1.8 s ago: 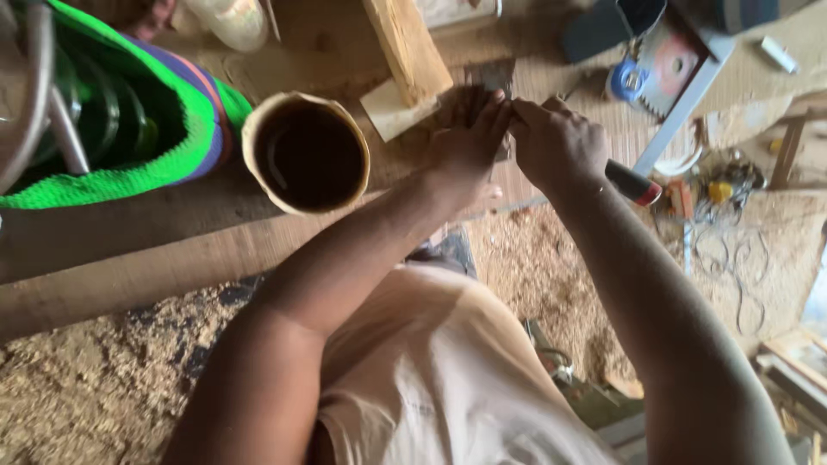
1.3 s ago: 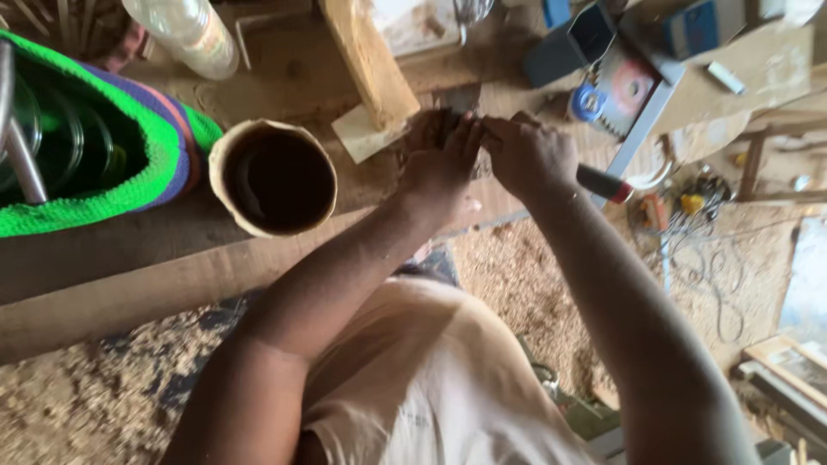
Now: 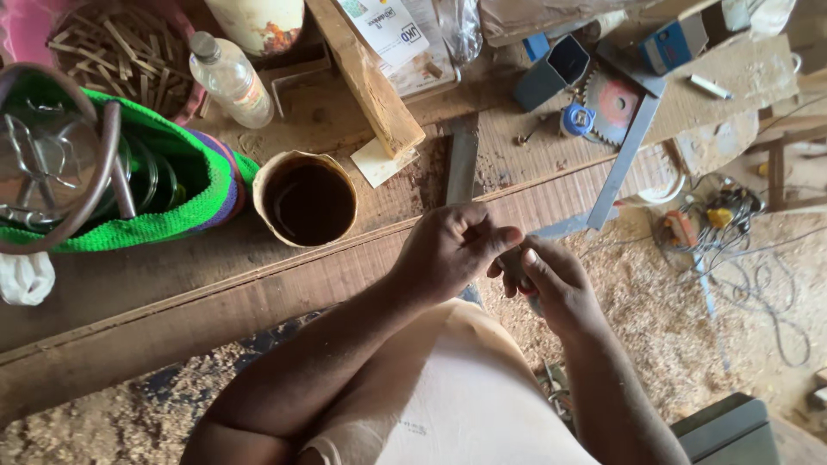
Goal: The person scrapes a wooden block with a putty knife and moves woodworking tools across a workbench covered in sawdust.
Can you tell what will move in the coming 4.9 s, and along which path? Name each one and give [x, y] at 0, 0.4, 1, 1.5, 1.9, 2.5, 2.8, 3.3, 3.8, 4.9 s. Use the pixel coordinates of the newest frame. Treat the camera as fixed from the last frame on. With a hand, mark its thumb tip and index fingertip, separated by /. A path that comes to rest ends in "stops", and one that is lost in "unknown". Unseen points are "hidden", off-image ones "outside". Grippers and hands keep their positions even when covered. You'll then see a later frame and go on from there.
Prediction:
chisel with red and black handle: [522, 274] [517, 278] [512, 273] [520, 258] [516, 256] [523, 216] [536, 202] [531, 185] [533, 165] [536, 162]
left hand: [515, 237]/[489, 255] [493, 250]/[494, 253] [504, 248]/[511, 245] [512, 235]/[520, 229] [506, 227]/[517, 214] [461, 241]/[453, 185] [455, 213]/[470, 165] [466, 228]/[463, 163] [468, 214]/[459, 141] [481, 198]/[469, 111]
right hand: [527, 255]/[504, 263] [524, 263]/[499, 264] [531, 246]/[499, 253] [535, 234]/[500, 239] [532, 231]/[501, 240] [476, 208]/[473, 188] [477, 177]/[490, 178] [479, 168]/[476, 164] [480, 152]/[480, 155] [477, 145]/[477, 143]

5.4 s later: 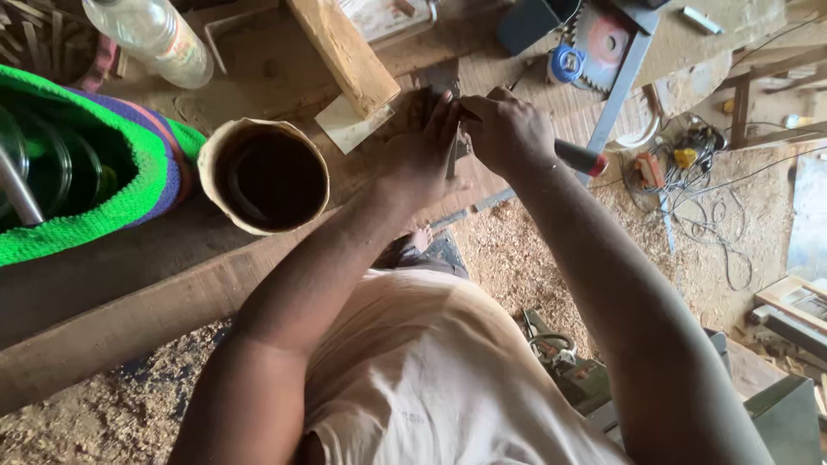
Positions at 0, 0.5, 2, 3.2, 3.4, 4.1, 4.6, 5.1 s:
chisel with red and black handle: [530, 139] [535, 145] [484, 184] [482, 197] [485, 204] [483, 212] [478, 209] [485, 214]
left hand: [469, 188]/[462, 92] [476, 177]/[463, 90] [468, 207]/[437, 143] [450, 247]/[436, 175] [450, 245]/[437, 173] [448, 244]/[439, 173] [445, 244]/[439, 169] [443, 237]/[446, 164]
right hand: [463, 115]/[459, 104] [466, 120]/[459, 108] [473, 167]/[466, 168] [469, 197]/[466, 168] [470, 214]/[457, 179] [462, 209]/[445, 181] [467, 220]/[451, 168] [486, 208]/[451, 165]

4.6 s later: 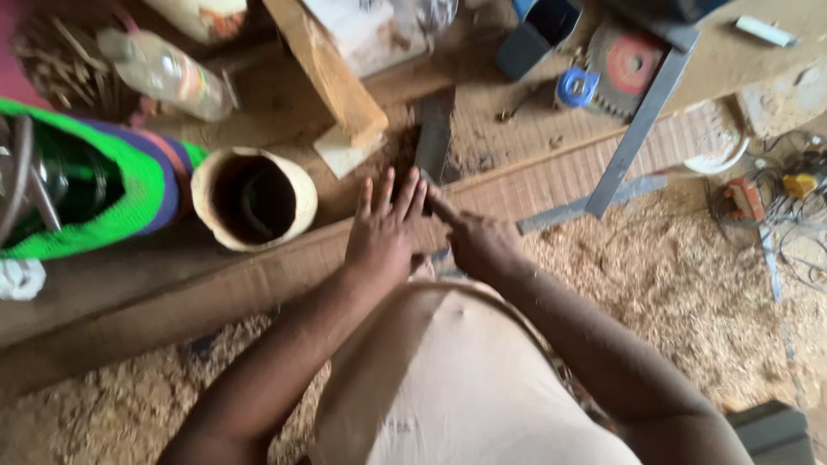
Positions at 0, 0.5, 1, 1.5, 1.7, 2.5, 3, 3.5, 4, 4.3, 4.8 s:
chisel with red and black handle: [460, 225] [468, 229] [465, 204] [473, 178] [478, 186] [518, 238] [482, 237] [455, 210] [461, 194] [472, 198] [472, 183]
left hand: [428, 259]/[419, 184] [426, 251]/[423, 180] [431, 240]/[420, 157] [440, 220]/[426, 124] [443, 240]/[414, 147] [421, 221]/[411, 205] [356, 248]/[355, 231] [344, 286]/[341, 260] [431, 232]/[430, 163] [440, 222]/[437, 158] [437, 236]/[436, 154]
right hand: [450, 235]/[428, 184] [473, 223]/[433, 180] [467, 206]/[437, 157] [470, 181]/[439, 132] [481, 195]/[473, 148] [530, 237]/[513, 221] [498, 258]/[479, 215] [460, 238]/[459, 213] [471, 211]/[471, 178] [468, 206]/[458, 178] [469, 198]/[461, 172]

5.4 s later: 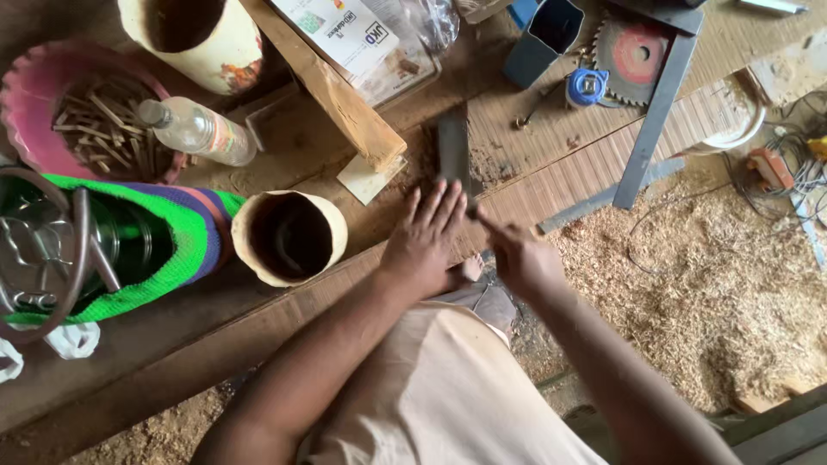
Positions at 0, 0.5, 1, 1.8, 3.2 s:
chisel with red and black handle: [495, 230] [476, 182] [489, 207] [494, 199] [493, 233]
left hand: [445, 240]/[464, 187] [450, 236]/[432, 155] [453, 236]/[448, 159] [467, 239]/[454, 157] [459, 263]/[450, 186]
right hand: [495, 234]/[480, 212] [470, 198]/[458, 171] [481, 206]/[470, 178] [485, 206]/[474, 177] [486, 231]/[472, 203]

